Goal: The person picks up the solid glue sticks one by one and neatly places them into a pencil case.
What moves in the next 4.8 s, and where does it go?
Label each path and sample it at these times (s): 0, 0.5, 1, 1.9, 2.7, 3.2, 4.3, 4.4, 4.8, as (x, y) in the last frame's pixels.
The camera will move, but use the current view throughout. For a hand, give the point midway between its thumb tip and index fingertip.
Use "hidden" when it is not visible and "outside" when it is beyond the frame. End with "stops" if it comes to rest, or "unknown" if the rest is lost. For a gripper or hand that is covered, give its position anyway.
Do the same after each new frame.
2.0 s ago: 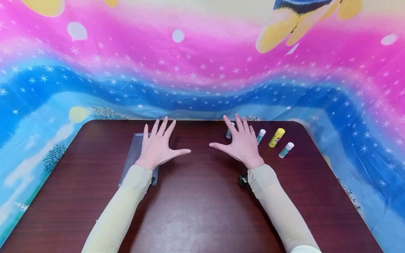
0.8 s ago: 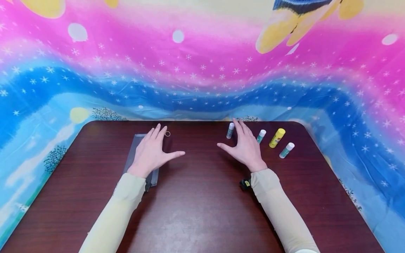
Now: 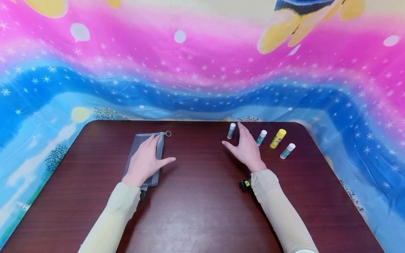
gray mesh zipper pencil case: (142, 159) (142, 159) (142, 159) (143, 158) (158, 151) (164, 151) (171, 150) stops
white and green glue stick: (232, 131) (232, 131) (232, 131) (232, 131) (232, 131) (231, 130) (231, 129) (231, 128) (233, 123)
left hand: (168, 147) (163, 153) (159, 161) (156, 165) (165, 157) (171, 157) (176, 155) stops
right hand: (233, 131) (233, 132) (233, 131) (233, 131) (233, 131) (232, 130) (233, 130) (233, 129) (236, 123)

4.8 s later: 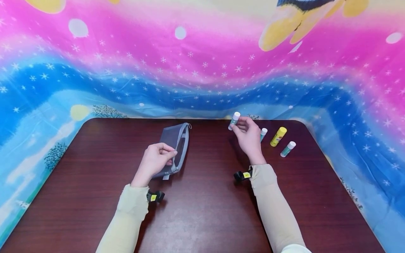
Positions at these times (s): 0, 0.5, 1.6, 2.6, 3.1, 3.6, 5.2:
gray mesh zipper pencil case: (173, 148) (172, 147) (182, 147) (185, 149) stops
white and green glue stick: (234, 121) (238, 116) (232, 117) (212, 131) (206, 133) (198, 137) hidden
left hand: (177, 153) (177, 153) (180, 149) (185, 150) stops
right hand: (236, 122) (239, 116) (236, 116) (215, 130) (208, 132) (200, 137) (212, 131)

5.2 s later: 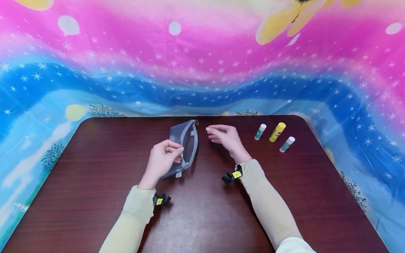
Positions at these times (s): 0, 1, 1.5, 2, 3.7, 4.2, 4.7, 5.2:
right hand: (210, 128) (227, 119) (238, 115) (248, 113) (270, 119) (267, 123) (263, 128) (261, 132)

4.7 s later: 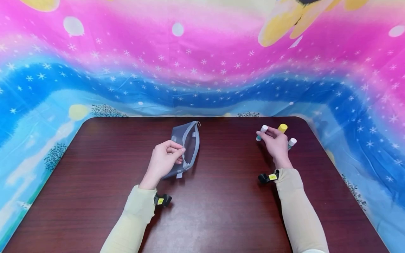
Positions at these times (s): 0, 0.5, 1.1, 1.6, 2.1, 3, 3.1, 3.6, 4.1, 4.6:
white and green glue stick: (261, 133) (261, 133) (257, 135) (257, 135) (256, 132) (256, 128) (256, 127) (251, 126) (245, 123) (238, 123)
right hand: (265, 129) (263, 133) (259, 135) (259, 135) (258, 132) (258, 127) (258, 127) (254, 126) (247, 123) (240, 123)

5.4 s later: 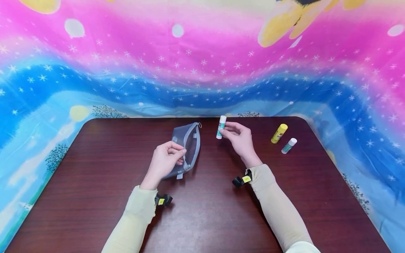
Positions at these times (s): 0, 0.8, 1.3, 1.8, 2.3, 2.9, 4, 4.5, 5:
white and green glue stick: (221, 127) (212, 130) (207, 133) (202, 137) (200, 140) hidden hidden hidden hidden
right hand: (224, 127) (215, 129) (210, 132) (205, 135) (203, 139) (201, 141) (208, 135) (215, 130) (226, 125)

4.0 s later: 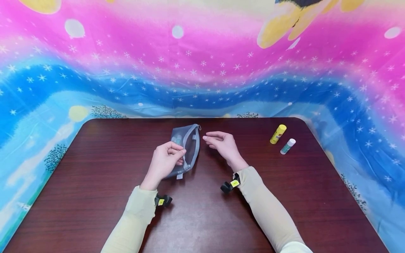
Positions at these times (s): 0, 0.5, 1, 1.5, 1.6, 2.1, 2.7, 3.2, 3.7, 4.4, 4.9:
right hand: (207, 136) (215, 131) (225, 126) (237, 122) (240, 122) (250, 120) (264, 120) (274, 121) (285, 121) (297, 124) (294, 131)

